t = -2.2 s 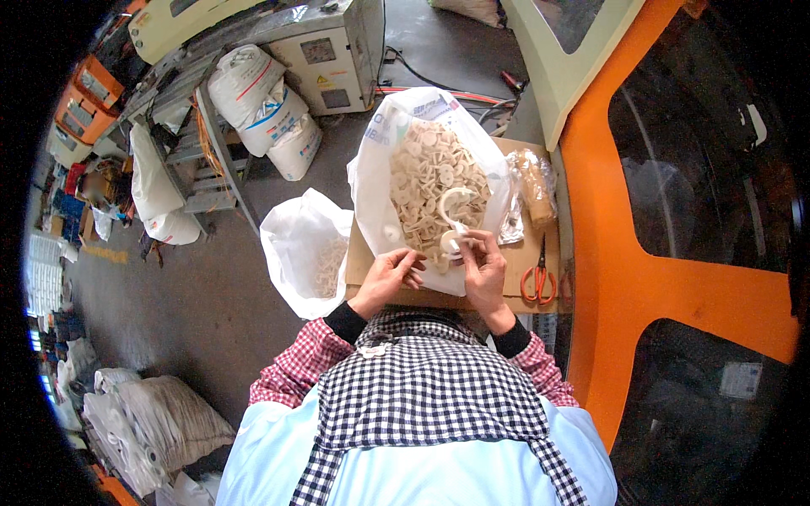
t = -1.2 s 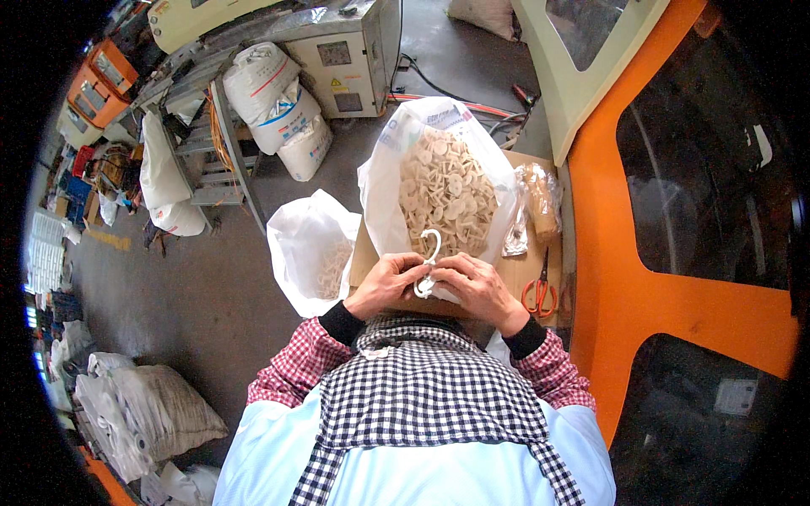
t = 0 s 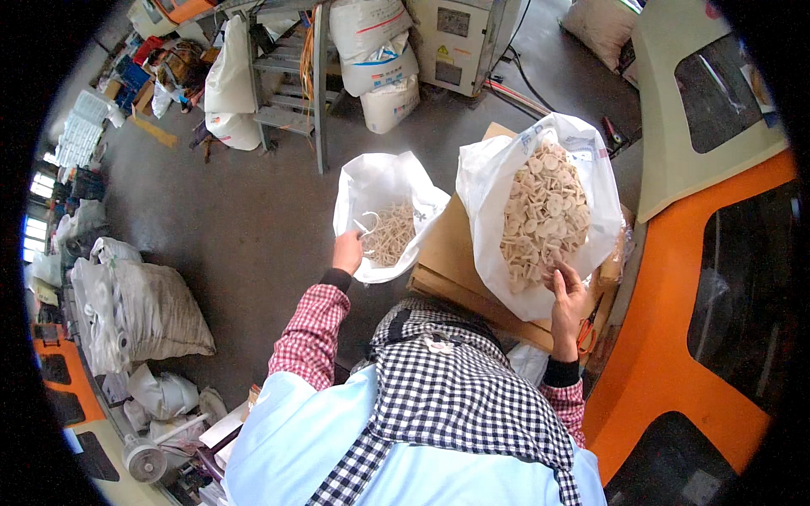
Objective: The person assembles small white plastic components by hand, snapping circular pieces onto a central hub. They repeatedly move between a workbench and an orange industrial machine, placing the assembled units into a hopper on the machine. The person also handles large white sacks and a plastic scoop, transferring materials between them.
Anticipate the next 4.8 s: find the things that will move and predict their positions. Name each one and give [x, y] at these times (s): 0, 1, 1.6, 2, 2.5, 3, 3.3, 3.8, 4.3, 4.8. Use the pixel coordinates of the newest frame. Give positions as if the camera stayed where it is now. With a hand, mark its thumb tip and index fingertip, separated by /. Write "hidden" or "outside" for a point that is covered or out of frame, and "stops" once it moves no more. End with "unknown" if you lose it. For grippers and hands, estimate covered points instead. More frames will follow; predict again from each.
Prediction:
orange sliding machine door: [677, 379] [677, 379] [677, 379] [677, 379] [677, 379] [700, 430] [734, 357] [729, 301] [751, 283] [751, 283]
left hand: [364, 243]/[360, 236] [550, 388]/[586, 365] outside outside outside outside [615, 470]/[620, 468] [649, 415]/[660, 402] [583, 480]/[572, 482] [583, 485]/[574, 491]
right hand: [556, 272]/[555, 263] [521, 364]/[526, 357] [520, 420]/[524, 415] [524, 427]/[528, 423] [526, 439]/[529, 436] [532, 473]/[533, 471] [542, 489]/[548, 489] [556, 493]/[568, 486] [562, 495]/[568, 494] [566, 500]/[572, 499]

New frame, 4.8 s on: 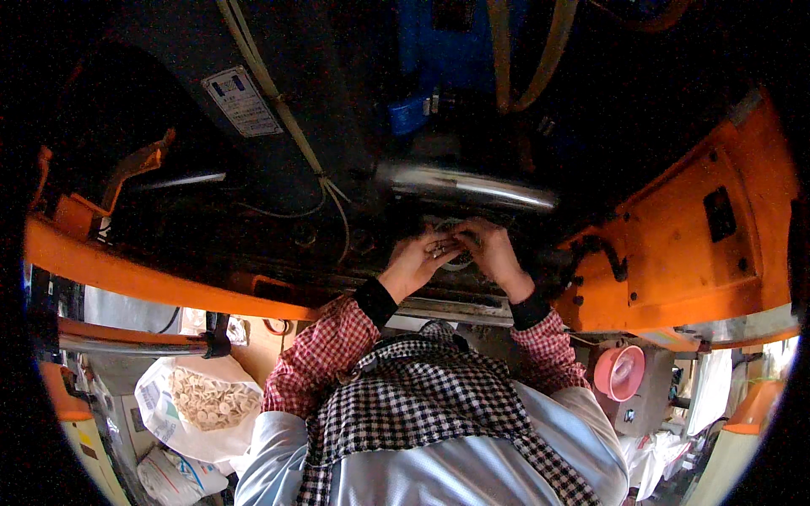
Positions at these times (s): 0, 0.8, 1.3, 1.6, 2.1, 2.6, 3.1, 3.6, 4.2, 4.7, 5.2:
white plastic runner with round pieces: hidden hidden outside outside outside [377, 66] [448, 236] [430, 225] stops
left hand: [431, 229]/[449, 233] [423, 247]/[428, 243] [361, 288]/[366, 285] [362, 320]/[367, 323] [357, 340]/[362, 342] [371, 340]/[377, 345] [406, 324]/[412, 318] [398, 239]/[404, 247] [355, 240]/[370, 230] [352, 247]/[366, 240] [346, 228]/[360, 226]
right hand: [462, 241]/[458, 233] [440, 254]/[437, 229] [432, 52]/[429, 67] outside outside [416, 54]/[421, 54] [477, 236]/[480, 228] [419, 248]/[418, 238] [399, 26]/[402, 22] [390, 31]/[394, 19] [393, 40]/[395, 28]

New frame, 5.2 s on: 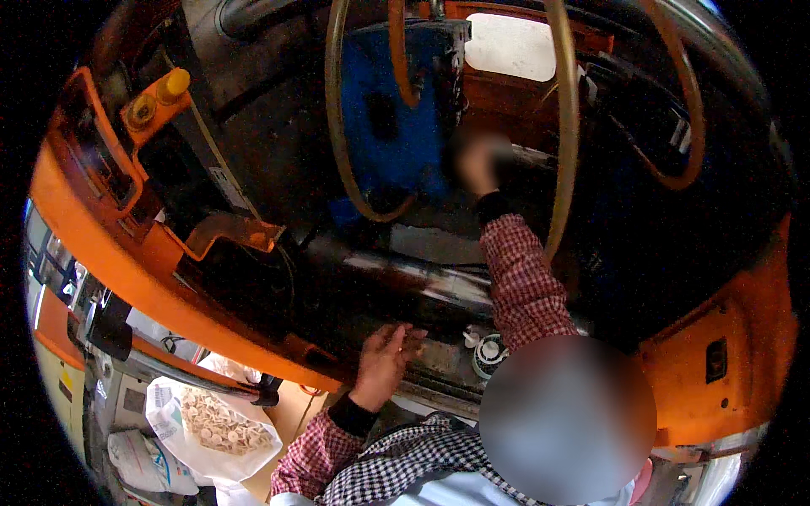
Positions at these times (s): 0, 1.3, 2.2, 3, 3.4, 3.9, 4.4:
left hand: [397, 329]/[408, 328] [384, 330]/[395, 338] [385, 315]/[396, 320] [384, 310]/[399, 315] [385, 330]/[400, 339] [380, 331]/[394, 339] [387, 325]/[397, 327]
right hand: [459, 151]/[463, 139] [457, 121]/[458, 116] [453, 148]/[460, 129] [433, 186]/[437, 188] [455, 104]/[458, 96] [449, 99]/[457, 86] [457, 113]/[471, 92]

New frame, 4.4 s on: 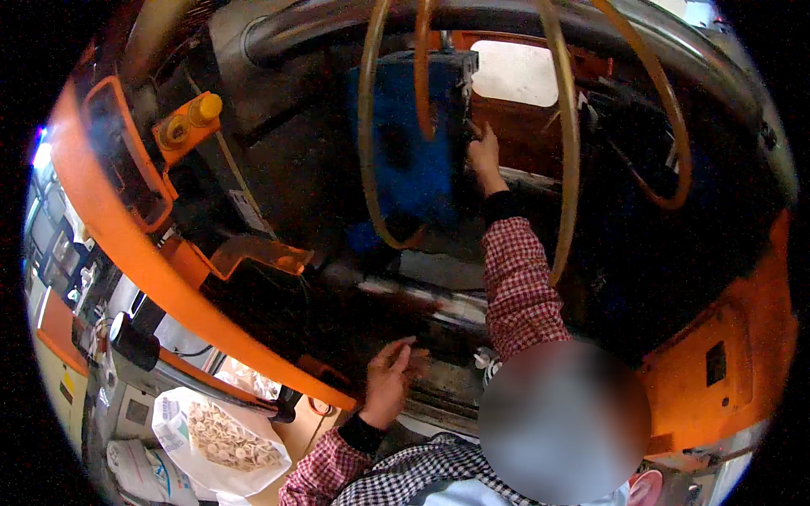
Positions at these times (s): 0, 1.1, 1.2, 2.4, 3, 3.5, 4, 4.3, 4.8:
white plastic runner with round pieces: [486, 362] [486, 362] [486, 362] [486, 362] [501, 376] [518, 496] outside outside outside
orange sliding machine door: [165, 297] [165, 297] [165, 297] [165, 297] [227, 287] [395, 312] [557, 393] [551, 392] [234, 343]
left hand: [403, 345]/[412, 347] [410, 355]/[427, 361] [412, 362]/[426, 365] [243, 443]/[194, 428] [271, 372]/[263, 350] [427, 452]/[431, 437] [589, 476]/[580, 474] [607, 473]/[599, 472] [437, 475]/[446, 461]
right hand: [469, 141]/[482, 120] [473, 105]/[479, 104] [470, 103]/[475, 102] [441, 254]/[437, 230] [522, 398]/[524, 388] [533, 491]/[539, 485] outside outside/[575, 499] [505, 490]/[496, 482]

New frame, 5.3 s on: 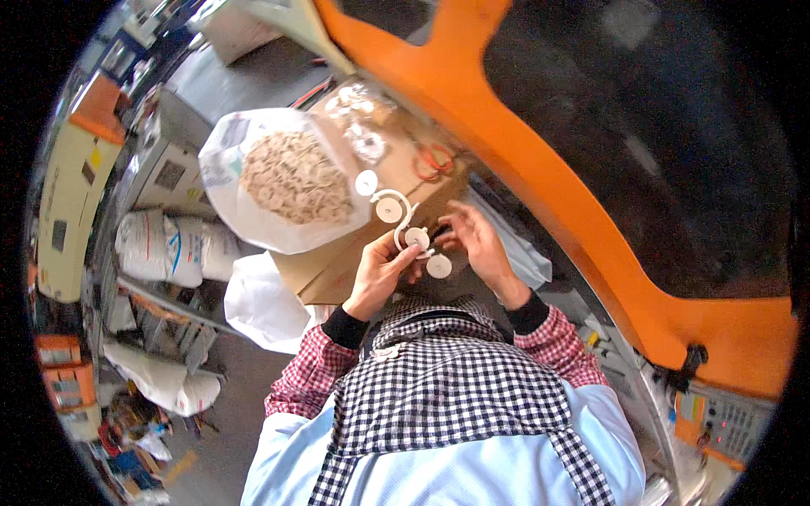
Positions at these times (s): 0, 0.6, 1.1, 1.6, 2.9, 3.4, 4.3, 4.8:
white plastic runner with round pieces: [402, 224] [313, 216] [304, 210] [274, 200] [273, 208] [281, 221] [256, 224] [279, 236]
left hand: [417, 246]/[424, 242] [315, 222]/[326, 219] [291, 224]/[287, 215] [278, 211]/[291, 209] [277, 227]/[280, 226] [273, 227]/[284, 226] [256, 230]/[257, 227] [275, 244]/[281, 243]
right hand: [454, 218]/[445, 209] [345, 247]/[342, 223] [311, 203]/[315, 212] [298, 203]/[285, 200] [267, 200]/[245, 182] [287, 205]/[285, 194] [284, 213]/[276, 213] [287, 232]/[292, 242]

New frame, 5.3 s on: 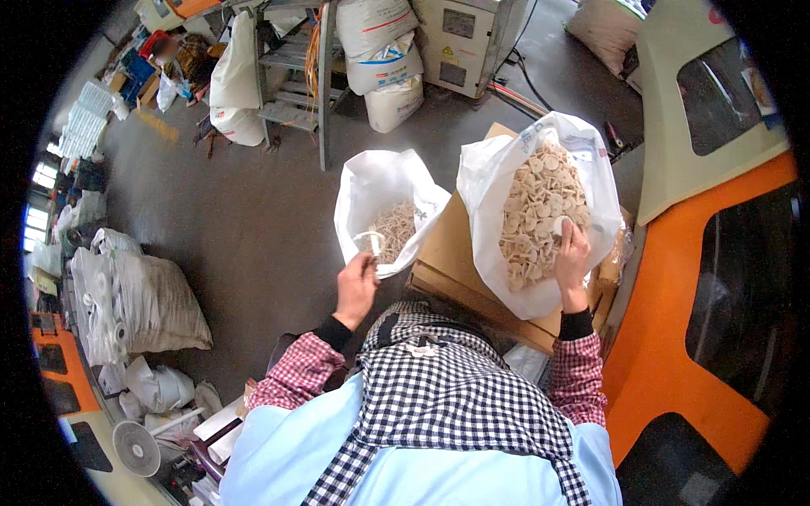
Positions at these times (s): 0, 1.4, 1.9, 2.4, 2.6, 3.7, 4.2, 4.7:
orange sliding machine door: [677, 382] [677, 382] outside outside [683, 505] [712, 450] stops
left hand: [378, 264]/[379, 263] [515, 453]/[531, 451] outside outside outside [589, 483]/[602, 477] [581, 489]/[571, 496] [574, 491]/[569, 496]
right hand: [563, 224]/[559, 229] [513, 424]/[531, 431] [496, 458]/[500, 458] [495, 473]/[495, 472] [497, 480]/[500, 480] [560, 486]/[565, 486] [567, 504]/[572, 499] [557, 498]/[563, 497]

